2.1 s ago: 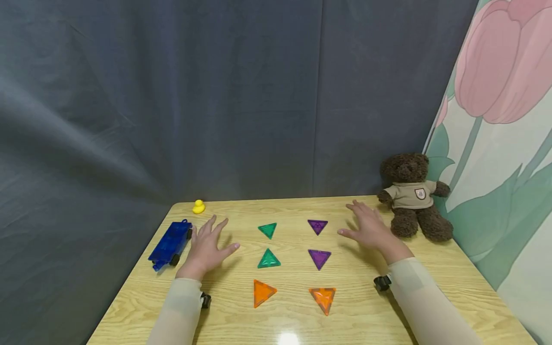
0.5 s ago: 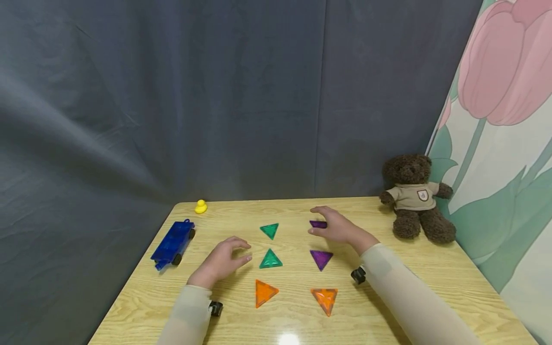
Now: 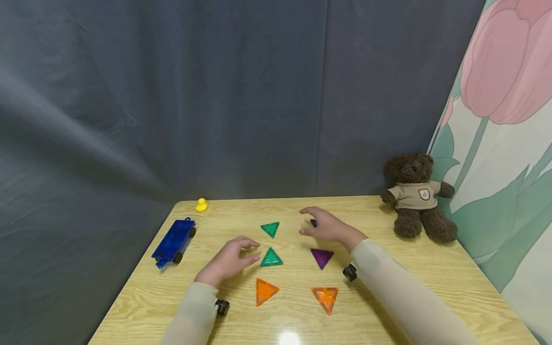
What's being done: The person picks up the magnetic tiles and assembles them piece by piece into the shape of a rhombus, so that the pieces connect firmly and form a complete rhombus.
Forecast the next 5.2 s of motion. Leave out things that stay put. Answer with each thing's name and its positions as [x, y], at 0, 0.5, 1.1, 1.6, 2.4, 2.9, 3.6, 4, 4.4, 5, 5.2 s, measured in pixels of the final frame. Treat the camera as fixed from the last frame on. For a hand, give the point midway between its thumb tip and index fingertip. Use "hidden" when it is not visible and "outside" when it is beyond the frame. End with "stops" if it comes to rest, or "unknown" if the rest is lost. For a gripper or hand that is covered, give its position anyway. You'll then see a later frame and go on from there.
green triangular magnetic tile: [272, 259] [272, 259] [272, 259] [272, 258] [260, 253] stops
green triangular magnetic tile: [271, 228] [271, 228] [271, 228] [271, 228] [270, 229] [282, 236] stops
left hand: [265, 251] [272, 254] [274, 261] [273, 263] [260, 258] stops
right hand: [306, 221] [296, 225] [290, 226] [284, 229] [283, 233] [291, 233] [291, 231] [290, 232] stops

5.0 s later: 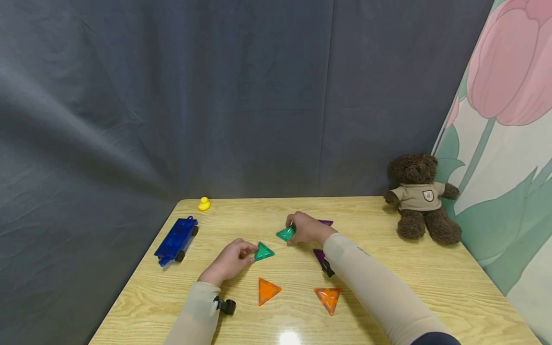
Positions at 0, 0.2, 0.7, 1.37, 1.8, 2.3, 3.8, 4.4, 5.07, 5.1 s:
green triangular magnetic tile: [286, 234] [286, 234] [285, 233] [281, 230] [278, 229] [274, 231] [268, 237] stops
right hand: [293, 237] [293, 236] [296, 237] [292, 233] [290, 232] [286, 234] [279, 241] [280, 247] stops

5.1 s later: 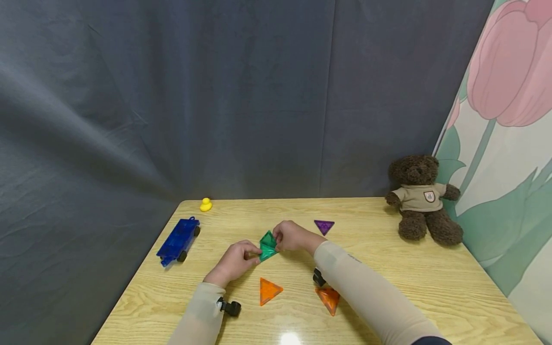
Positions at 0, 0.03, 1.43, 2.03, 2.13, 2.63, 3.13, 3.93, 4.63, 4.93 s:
left hand: [267, 256] [267, 256] [269, 258] [269, 258] [269, 258] [271, 262] [272, 276] [273, 287] stops

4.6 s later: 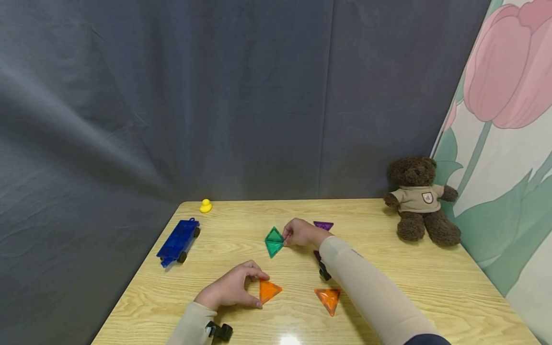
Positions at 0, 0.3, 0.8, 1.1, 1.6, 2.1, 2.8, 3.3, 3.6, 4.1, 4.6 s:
orange triangular magnetic tile: [268, 291] [267, 290] [265, 285] [263, 280] [260, 274] [256, 265] [251, 256] [253, 250] [256, 247] [258, 244] [259, 242]
left hand: [273, 291] [272, 291] [270, 287] [268, 280] [265, 270] [262, 260] [255, 254] [258, 248] [260, 246] [263, 243] [266, 242]

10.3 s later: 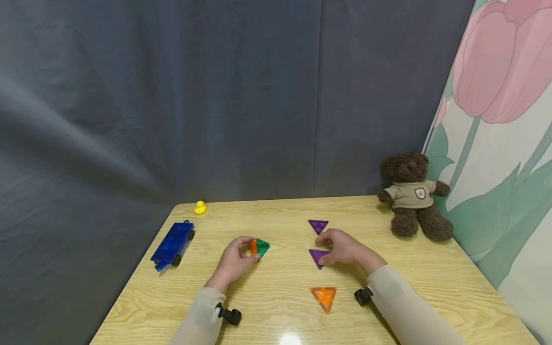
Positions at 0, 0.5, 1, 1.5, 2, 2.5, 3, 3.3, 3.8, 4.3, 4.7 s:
purple triangular magnetic tile: [318, 257] [320, 256] [325, 252] [329, 251] [334, 242] [337, 236] [338, 232] stops
left hand: [263, 247] [262, 247] [260, 247] [260, 247] [259, 247] [259, 245] [258, 236] [267, 239] [287, 250] [308, 267] [319, 279]
right hand: [323, 253] [324, 257] [328, 255] [337, 251] [344, 246] [348, 239] [349, 235] stops

